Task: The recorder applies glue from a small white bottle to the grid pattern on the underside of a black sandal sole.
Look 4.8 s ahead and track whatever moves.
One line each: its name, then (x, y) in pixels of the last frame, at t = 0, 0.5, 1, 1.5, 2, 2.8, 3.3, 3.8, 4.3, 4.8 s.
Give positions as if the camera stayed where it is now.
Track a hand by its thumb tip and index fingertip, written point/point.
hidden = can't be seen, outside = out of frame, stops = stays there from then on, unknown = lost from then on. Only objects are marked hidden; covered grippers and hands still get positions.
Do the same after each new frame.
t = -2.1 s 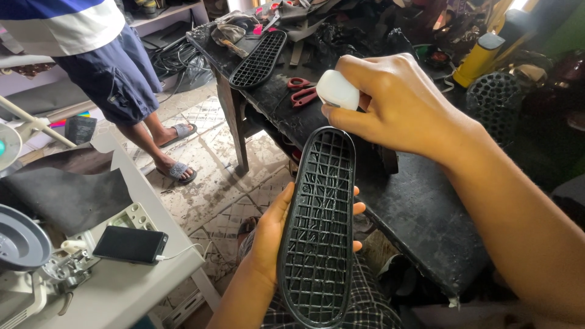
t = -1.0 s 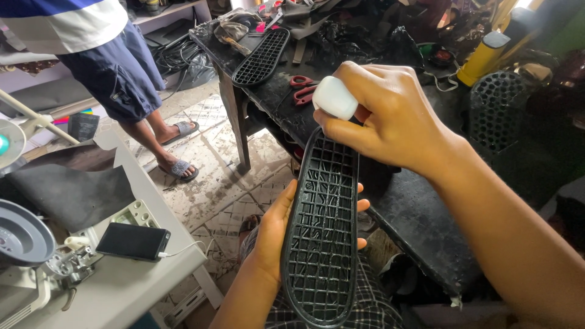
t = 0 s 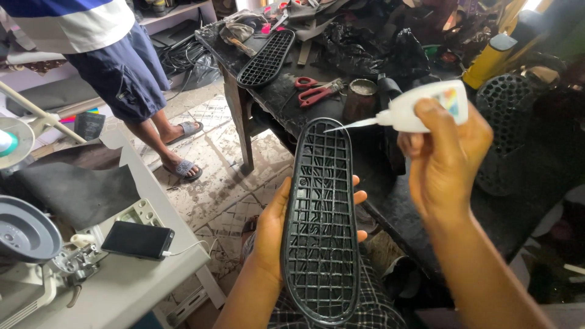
black grid-patterned sandal sole: (321, 222) (322, 219) (324, 219) (325, 218) (325, 217) (324, 215) (325, 213) (324, 210) stops
small white glue bottle: (425, 107) (419, 161) (402, 146) (397, 149) (395, 156) (391, 167) (393, 171) (390, 175) (387, 171) (386, 183)
right hand: (423, 102)/(418, 108) (411, 156)/(413, 156) (389, 142)/(395, 144) (384, 146)/(392, 146) (381, 152)/(388, 152) (376, 163)/(389, 159) (375, 167)/(386, 162) (374, 168)/(384, 165) (372, 166)/(382, 162) (370, 177)/(384, 171)

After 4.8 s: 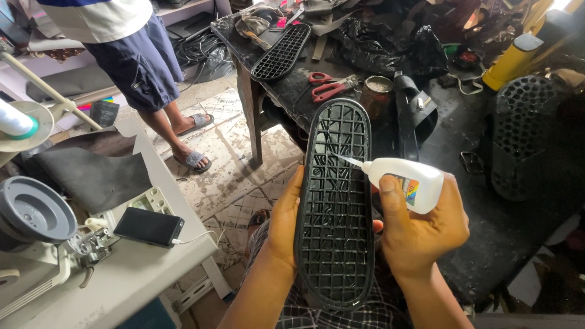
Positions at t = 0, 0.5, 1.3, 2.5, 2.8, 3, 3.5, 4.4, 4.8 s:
black grid-patterned sandal sole: (336, 205) (336, 200) (335, 189) (331, 176) (328, 171) (326, 169) (324, 165) (317, 156) (316, 154)
small white glue bottle: (405, 183) (403, 189) (401, 197) (394, 216) (391, 222) (389, 226) (387, 234) (384, 252) (383, 253)
left hand: (301, 164)/(357, 167) (302, 159)/(355, 152) (300, 151)/(353, 139) (294, 143)/(345, 128) (290, 142)/(342, 124) (290, 139)/(341, 122) (287, 136)/(336, 121) (279, 128)/(326, 111) (277, 127)/(323, 110)
right hand: (389, 176)/(403, 170) (385, 182)/(400, 179) (382, 188)/(398, 186) (375, 209)/(396, 199) (372, 214)/(392, 203) (370, 219)/(391, 205) (368, 227)/(388, 213) (365, 244)/(383, 229) (363, 247)/(382, 233)

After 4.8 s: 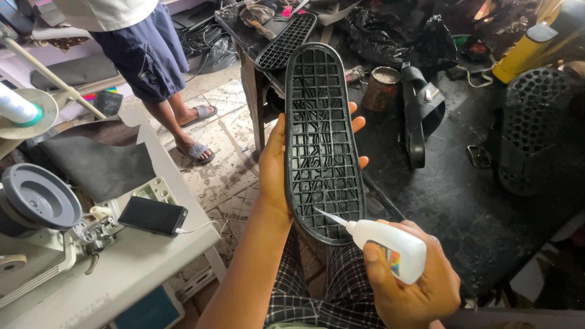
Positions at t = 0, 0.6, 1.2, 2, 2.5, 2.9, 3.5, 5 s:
black grid-patterned sandal sole: (322, 143) (317, 141) (313, 141) (311, 139) (332, 161) (346, 188) (349, 188) (333, 170)
small white glue bottle: (389, 246) (386, 251) (382, 253) (399, 256) (408, 188) (423, 153) (416, 153) (388, 218)
left hand: (282, 115)/(330, 98) (277, 115)/(324, 96) (273, 113)/(319, 94) (271, 112)/(315, 92) (291, 127)/(347, 110) (308, 157)/(336, 168) (310, 158)/(341, 159) (293, 137)/(347, 120)
right hand: (369, 239)/(388, 225) (368, 242)/(387, 228) (364, 246)/(384, 231) (383, 248)/(394, 234) (393, 183)/(400, 182) (398, 145)/(423, 139) (393, 144)/(413, 139) (366, 207)/(389, 194)

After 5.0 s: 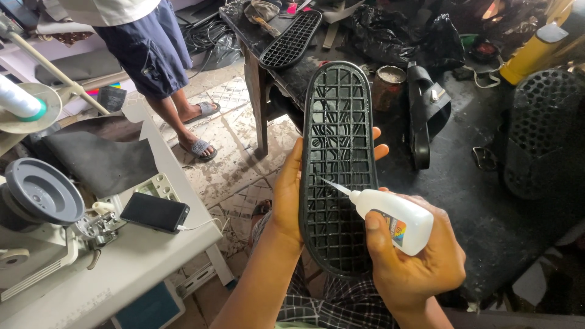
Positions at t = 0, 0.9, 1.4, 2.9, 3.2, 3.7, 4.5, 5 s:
black grid-patterned sandal sole: (339, 170) (336, 163) (333, 158) (326, 150) (325, 147) (321, 148) (349, 196) (349, 197)
small white glue bottle: (395, 218) (390, 228) (388, 235) (383, 253) (383, 258) (430, 234) (449, 141) (443, 132)
left hand: (300, 136)/(355, 120) (295, 132)/(351, 113) (293, 128)/(347, 109) (289, 122)/(338, 103) (287, 120)/(333, 102) (285, 120)/(328, 101) (313, 157)/(369, 147) (313, 159)/(370, 148)
right hand: (372, 208)/(396, 195) (367, 220)/(389, 209) (366, 227)/(388, 214) (364, 247)/(384, 230) (362, 250)/(381, 232) (423, 226)/(420, 228) (433, 133)/(448, 133) (424, 125)/(440, 128)

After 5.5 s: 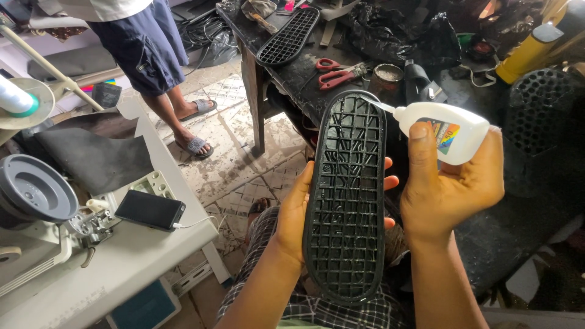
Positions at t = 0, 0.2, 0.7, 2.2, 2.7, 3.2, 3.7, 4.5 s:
black grid-patterned sandal sole: (347, 197) (346, 197) (344, 194) (343, 189) stops
small white glue bottle: (443, 130) (440, 138) (439, 147) (429, 170) (423, 178) (422, 181) (424, 191) (422, 182)
left hand: (313, 158)/(369, 148) (311, 157)/(369, 146) (308, 153)/(366, 142) (303, 151)/(362, 143) (302, 151)/(361, 142) (302, 150)/(359, 140) (301, 146)/(358, 135) (304, 148)/(362, 148)
right hand: (422, 124)/(440, 126) (420, 131)/(437, 134) (417, 141)/(438, 143) (408, 161)/(427, 161) (403, 167)/(425, 161) (400, 171)/(427, 167) (403, 181)/(423, 181) (399, 174)/(422, 167)

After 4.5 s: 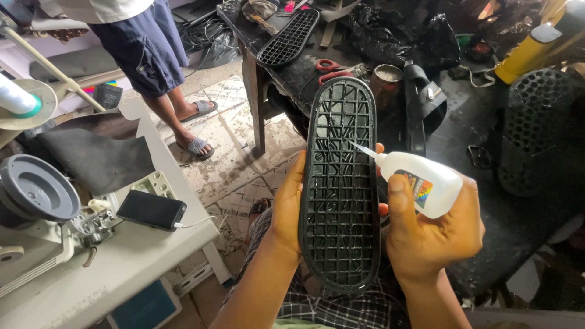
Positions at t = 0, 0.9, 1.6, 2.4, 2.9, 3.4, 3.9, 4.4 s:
black grid-patterned sandal sole: (341, 185) (338, 180) (337, 179) (335, 175) (333, 173) (331, 171) (328, 165) (327, 163)
small white glue bottle: (420, 181) (418, 196) (418, 207) (412, 216) (409, 217) (407, 217) (404, 216) (399, 222)
left hand: (303, 148)/(361, 147) (300, 145)/(357, 130) (300, 144)/(357, 129) (297, 140)/(352, 126) (297, 140)/(350, 126) (295, 138)/(349, 125) (290, 135)/(343, 118) (288, 134)/(340, 116)
right hand: (398, 172)/(421, 166) (396, 186)/(418, 183) (394, 198)/(423, 187) (390, 205)/(414, 200) (385, 203)/(416, 196) (383, 204)/(413, 198) (380, 204)/(409, 197) (377, 212)/(404, 204)

